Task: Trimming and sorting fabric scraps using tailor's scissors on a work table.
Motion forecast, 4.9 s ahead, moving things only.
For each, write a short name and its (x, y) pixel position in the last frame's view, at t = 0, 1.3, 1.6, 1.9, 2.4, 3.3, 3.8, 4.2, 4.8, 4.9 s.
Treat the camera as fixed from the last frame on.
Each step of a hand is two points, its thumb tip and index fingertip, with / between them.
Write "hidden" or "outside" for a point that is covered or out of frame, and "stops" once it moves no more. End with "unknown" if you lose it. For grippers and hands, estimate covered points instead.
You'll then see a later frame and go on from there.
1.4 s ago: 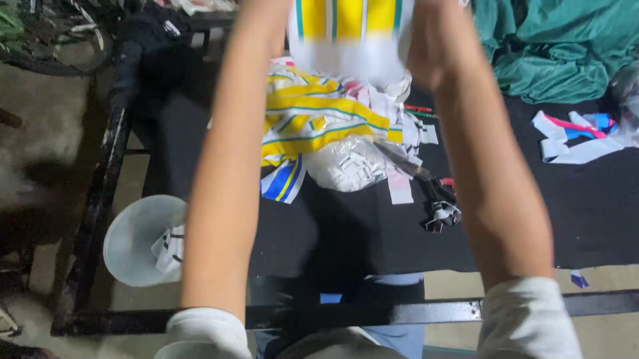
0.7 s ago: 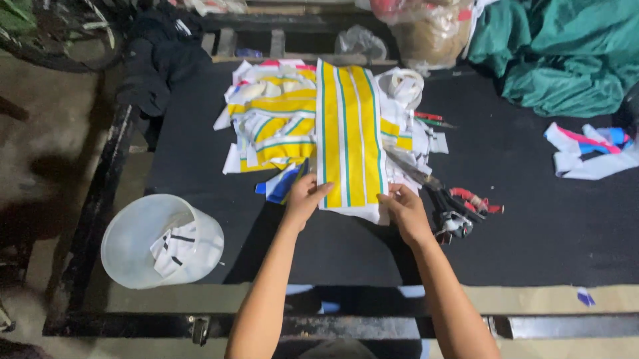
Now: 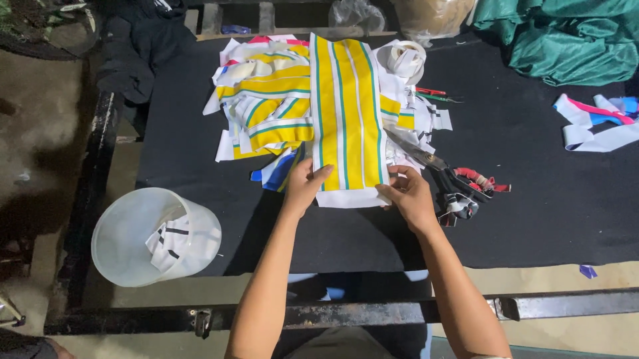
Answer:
yellow striped fabric panel: (347, 120) (349, 106) (348, 103) (347, 105) (348, 105) (347, 109) (349, 110) (352, 117) (347, 117) (346, 117)
left hand: (337, 165)/(332, 166) (344, 168)/(337, 174) (343, 168)/(335, 174) (344, 165)/(337, 170) (341, 165)/(332, 175) (346, 167)/(336, 178) (345, 163)/(341, 164) (366, 173)/(350, 165) (367, 182)/(349, 173) (366, 183)/(348, 173)
right hand: (378, 187)/(387, 170) (374, 186)/(379, 169) (374, 187)/(381, 168) (373, 187)/(379, 169) (377, 188)/(381, 171) (377, 187)/(381, 174) (382, 181)/(385, 170) (383, 191)/(385, 174) (453, 189)/(467, 164) (458, 196)/(467, 175)

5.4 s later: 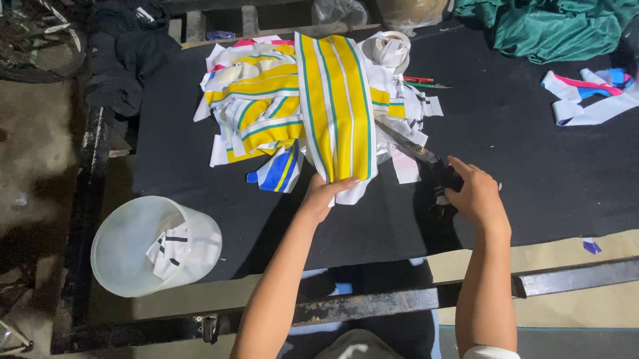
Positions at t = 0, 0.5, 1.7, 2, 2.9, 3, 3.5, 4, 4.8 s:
yellow striped fabric panel: (337, 112) (336, 114) (338, 112) (337, 111) (340, 113) (339, 113) (338, 104) (333, 84) (320, 86)
large tailor's scissors: (431, 160) (422, 184) (399, 280) (394, 276) (391, 288) (382, 290) (368, 262) (362, 193) (343, 208)
left hand: (365, 178)/(347, 162) (362, 178)/(345, 161) (343, 175)/(348, 156) (348, 179)/(343, 155) (329, 164)/(331, 167) (329, 163)/(334, 169) (314, 150)/(316, 164) (317, 115)/(318, 111) (275, 117)/(275, 121)
right hand: (449, 193)/(449, 162) (436, 207)/(421, 183) (419, 347)/(407, 335) (420, 347)/(387, 286) (417, 350)/(384, 302) (410, 352)/(379, 309) (440, 345)/(392, 335) (357, 244)/(348, 205) (349, 241)/(342, 227)

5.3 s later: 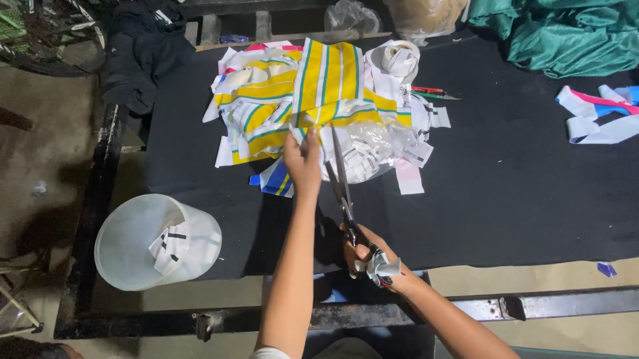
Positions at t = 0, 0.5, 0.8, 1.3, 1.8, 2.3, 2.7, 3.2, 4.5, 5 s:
left hand: (313, 130)/(311, 132) (316, 135)/(305, 127) (300, 130)/(294, 124) (292, 128)/(290, 125) (308, 127)/(300, 118) (296, 136)/(292, 126) (316, 135)/(310, 134) (325, 124)/(332, 139) (310, 124)/(301, 127) (309, 123)/(300, 126)
right hand: (355, 243)/(339, 248) (348, 246)/(337, 230) (347, 250)/(338, 240) (347, 252)/(346, 250) (344, 254)/(343, 252) (344, 259)/(333, 232) (349, 251)/(335, 236) (355, 264)/(340, 231) (350, 253)/(346, 223) (348, 251)/(349, 221)

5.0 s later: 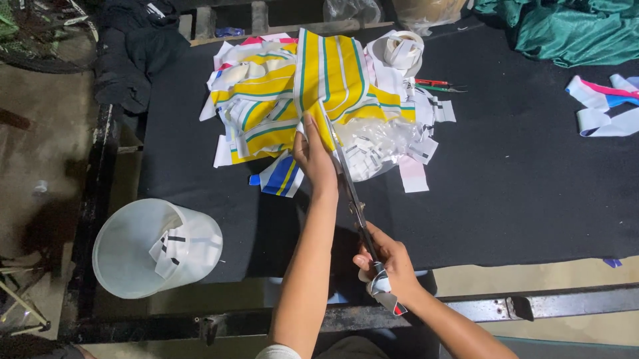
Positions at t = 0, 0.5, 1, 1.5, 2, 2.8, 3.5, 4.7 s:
yellow striped fabric panel: (329, 87) (328, 87) (327, 87) (326, 87) (326, 89) (339, 86) stops
large tailor's scissors: (356, 207) (355, 209) (354, 209) (353, 209) (357, 210) (376, 205) stops
left hand: (311, 123)/(301, 125) (309, 124)/(303, 123) (309, 123)/(302, 122) (307, 123)/(300, 124) (319, 122)/(312, 111) (352, 131)/(348, 113) (351, 129)/(346, 114) (343, 129)/(339, 115)
right hand: (353, 255)/(353, 223) (352, 254)/(351, 229) (353, 254)/(352, 226) (353, 253)/(352, 230) (359, 260)/(354, 228) (370, 251)/(366, 219) (371, 249)/(366, 219) (365, 243)/(365, 223)

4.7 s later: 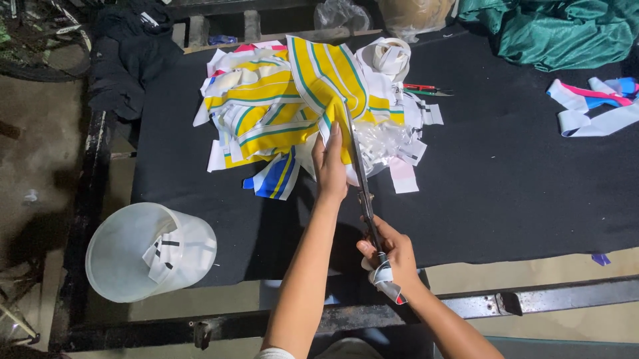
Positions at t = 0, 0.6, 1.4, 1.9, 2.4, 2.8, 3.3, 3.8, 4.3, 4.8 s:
yellow striped fabric panel: (329, 89) (329, 89) (329, 88) (326, 90) (322, 93) (311, 101) (326, 153) (349, 140) (359, 63) (344, 120)
large tailor's scissors: (365, 201) (366, 201) (366, 201) (417, 220) (419, 168) (418, 187) stops
left hand: (334, 131)/(330, 119) (334, 132)/(331, 119) (334, 132)/(330, 118) (322, 127)/(317, 120) (304, 117)/(307, 126) (325, 133)/(324, 139) (347, 226)/(329, 226) (347, 134)/(346, 143) (344, 86)/(344, 79) (332, 155)/(332, 160)
right hand: (357, 242)/(358, 223) (358, 241)/(358, 224) (358, 243)/(358, 223) (413, 263)/(419, 238) (440, 207)/(435, 173) (367, 167)/(381, 153) (354, 187)/(353, 180) (351, 112)/(344, 105) (377, 70)/(383, 25) (359, 176)/(373, 157)

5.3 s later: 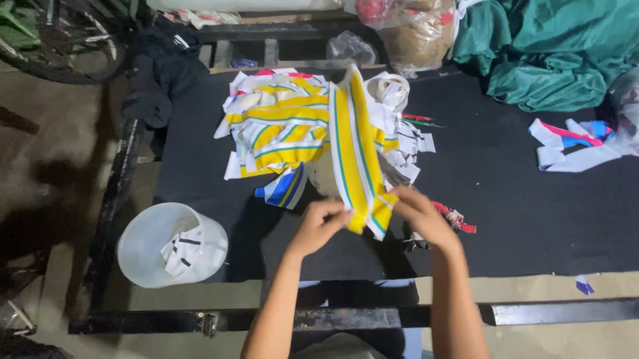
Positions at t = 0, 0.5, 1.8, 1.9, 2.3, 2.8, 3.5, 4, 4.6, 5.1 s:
yellow striped fabric panel: (356, 155) (354, 61) (339, 126) (338, 128) (338, 131) (331, 132) stops
large tailor's scissors: (415, 194) (415, 194) (410, 184) (413, 188) (413, 187) (412, 189) (406, 202) (393, 227) (359, 250) (350, 245)
left hand: (360, 213)/(355, 227) (341, 52)/(318, 75) (331, 159)/(327, 160) (332, 158)/(328, 157) (334, 156)/(331, 158) (334, 152)/(330, 164) (334, 149)/(323, 152) (320, 158)/(319, 158) stops
right hand: (390, 200)/(382, 199) (385, 37)/(397, 45) (416, 191)/(426, 181) (419, 198)/(428, 187) (416, 217)/(427, 194) (422, 226)/(427, 192) (417, 225)/(411, 199) (400, 259)/(395, 236) (378, 289)/(360, 262) (379, 292)/(351, 257)

